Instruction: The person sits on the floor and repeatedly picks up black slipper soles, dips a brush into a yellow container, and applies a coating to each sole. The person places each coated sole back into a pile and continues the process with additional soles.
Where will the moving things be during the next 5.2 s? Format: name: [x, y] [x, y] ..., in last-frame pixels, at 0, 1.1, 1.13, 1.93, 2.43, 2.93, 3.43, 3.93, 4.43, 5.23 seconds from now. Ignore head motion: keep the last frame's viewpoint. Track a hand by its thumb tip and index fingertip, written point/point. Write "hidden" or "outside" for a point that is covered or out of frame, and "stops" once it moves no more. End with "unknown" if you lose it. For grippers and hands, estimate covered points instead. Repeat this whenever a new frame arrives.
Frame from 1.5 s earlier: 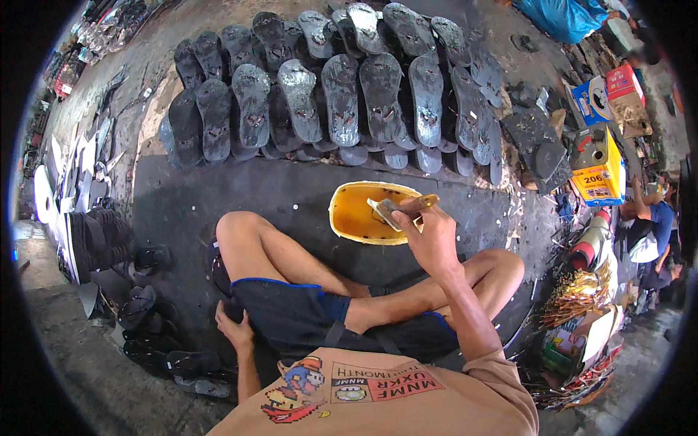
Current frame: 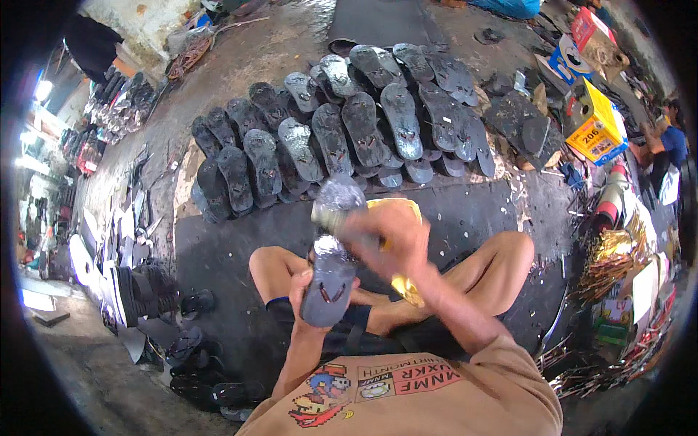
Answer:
wooden-handled brush: [371, 249] [379, 277] [403, 233] [441, 192] [420, 101] [471, 171] [474, 161] [399, 210] [458, 206] [364, 257]
black slipper sole: [333, 251] [336, 211] [336, 216] [341, 198] [372, 219] [295, 77] [310, 84] stops
black slipper sole: hidden hidden hidden hidden hidden hidden hidden [221, 395] [266, 276] [322, 252]
left hand: [305, 271]/[337, 256] [316, 232]/[327, 211] [312, 232]/[325, 210] [329, 221]/[348, 205] [330, 236]/[346, 205] [291, 80]/[292, 77] [246, 277]/[238, 267] [250, 382]/[236, 401] [288, 327]/[269, 300] [291, 272]/[321, 262]
right hand: [349, 237]/[352, 224] [346, 293]/[354, 267] [355, 257]/[367, 235] [391, 218]/[399, 209] [394, 131]/[413, 130] [450, 173]/[457, 177] [473, 159]/[475, 161] [402, 214]/[407, 208] [451, 205]/[453, 208] [338, 248]/[345, 234]

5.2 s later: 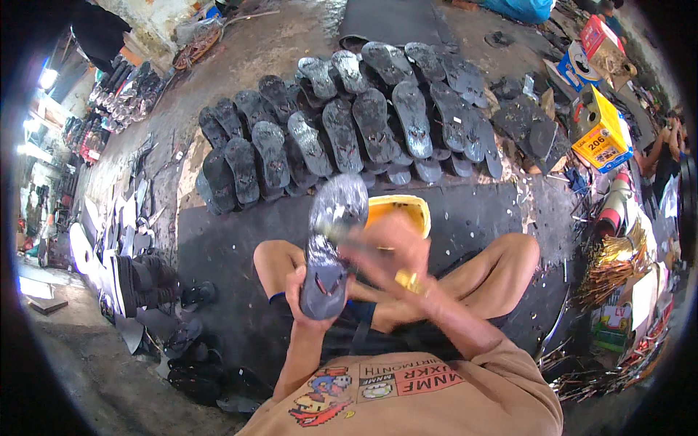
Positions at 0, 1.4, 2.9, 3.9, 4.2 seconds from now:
wooden-handled brush: [371, 253] [411, 240] [477, 180] [406, 218] [452, 230]
black slipper sole: [332, 246] [355, 206] [293, 82] [290, 88] [290, 88]
black slipper sole: hidden hidden hidden [268, 363] [251, 308]
left hand: [295, 267]/[326, 258] [312, 222]/[333, 201] [285, 93]/[289, 92] [282, 379]/[249, 373] [265, 341]/[231, 330]
right hand: [345, 243]/[353, 229] [365, 248]/[377, 232] [453, 178]/[461, 177] [415, 214]/[420, 208] [444, 229]/[452, 227]

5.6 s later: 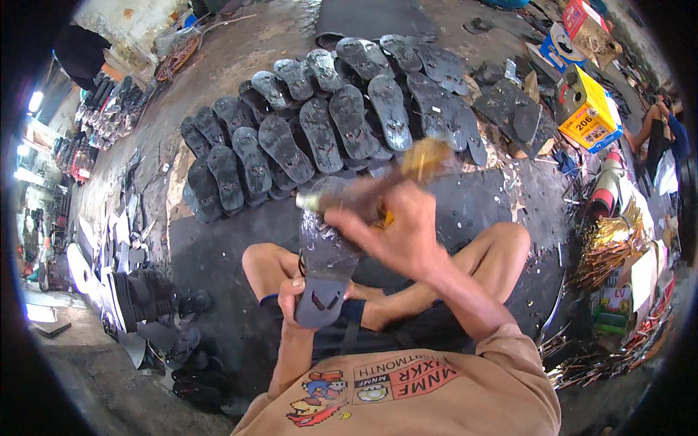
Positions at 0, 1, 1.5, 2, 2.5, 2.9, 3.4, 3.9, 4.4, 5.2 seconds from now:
wooden-handled brush: [369, 189] [403, 215] [375, 263] [447, 160] [465, 164] [410, 188] [452, 188] [444, 188] [343, 214] [363, 207]
black slipper sole: [325, 262] [327, 199] [338, 183] [210, 94] [237, 104] stops
black slipper sole: hidden hidden hidden hidden hidden [246, 413] [243, 354] [293, 283] [322, 267] [335, 261]
left hand: [300, 279]/[333, 263] [302, 224]/[312, 194] [313, 215]/[323, 196] [203, 105]/[209, 101] [224, 171]/[208, 163] [263, 402]/[242, 418] [257, 368]/[250, 362] [292, 317]/[284, 291] [295, 275]/[328, 262] [290, 277]/[332, 256]
right hand: [350, 194]/[368, 175] [344, 266]/[352, 250] [350, 262]/[351, 250] [424, 164]/[433, 161] [452, 164]/[459, 164] [401, 191]/[412, 182] [444, 188]/[446, 190] [459, 172]/[445, 170] [324, 224]/[337, 206] [347, 206]/[365, 182]

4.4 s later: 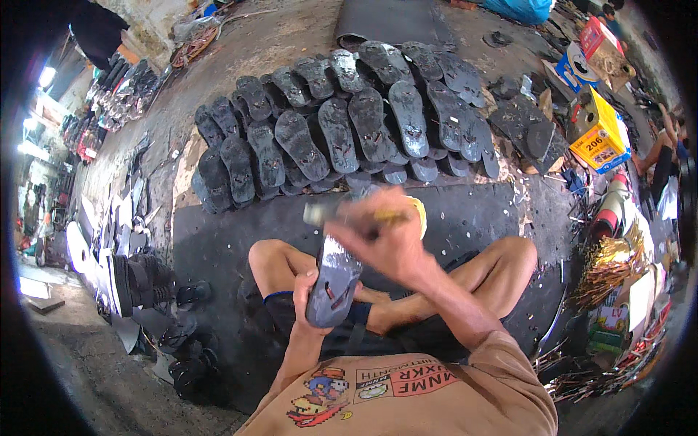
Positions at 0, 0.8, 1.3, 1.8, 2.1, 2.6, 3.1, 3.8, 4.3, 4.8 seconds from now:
wooden-handled brush: [360, 216] [382, 209] [394, 278] [385, 285] [420, 241] [385, 180] [461, 183] [418, 199] [465, 198] [469, 201]
black slipper sole: [337, 267] [352, 261] [355, 215] [351, 198] [359, 194] [351, 217] [197, 96] [230, 114] stops
black slipper sole: hidden hidden hidden hidden hidden hidden hidden [250, 314] [232, 289] [306, 256]
left hand: [304, 273]/[339, 263] [301, 275]/[343, 257] [320, 230]/[333, 206] [313, 217]/[327, 191] [310, 217]/[336, 196] [322, 229]/[342, 205] [193, 111]/[191, 105] [256, 326]/[236, 322] [250, 313]/[235, 297] [294, 285]/[304, 264]
right hand: [341, 224]/[355, 207] [367, 208]/[386, 185] [365, 278]/[369, 267] [360, 261]/[367, 247] [381, 234]/[390, 222] [373, 194]/[384, 185] [437, 187]/[449, 183] [411, 204]/[419, 197] [456, 197]/[460, 198] [485, 183]/[471, 182]

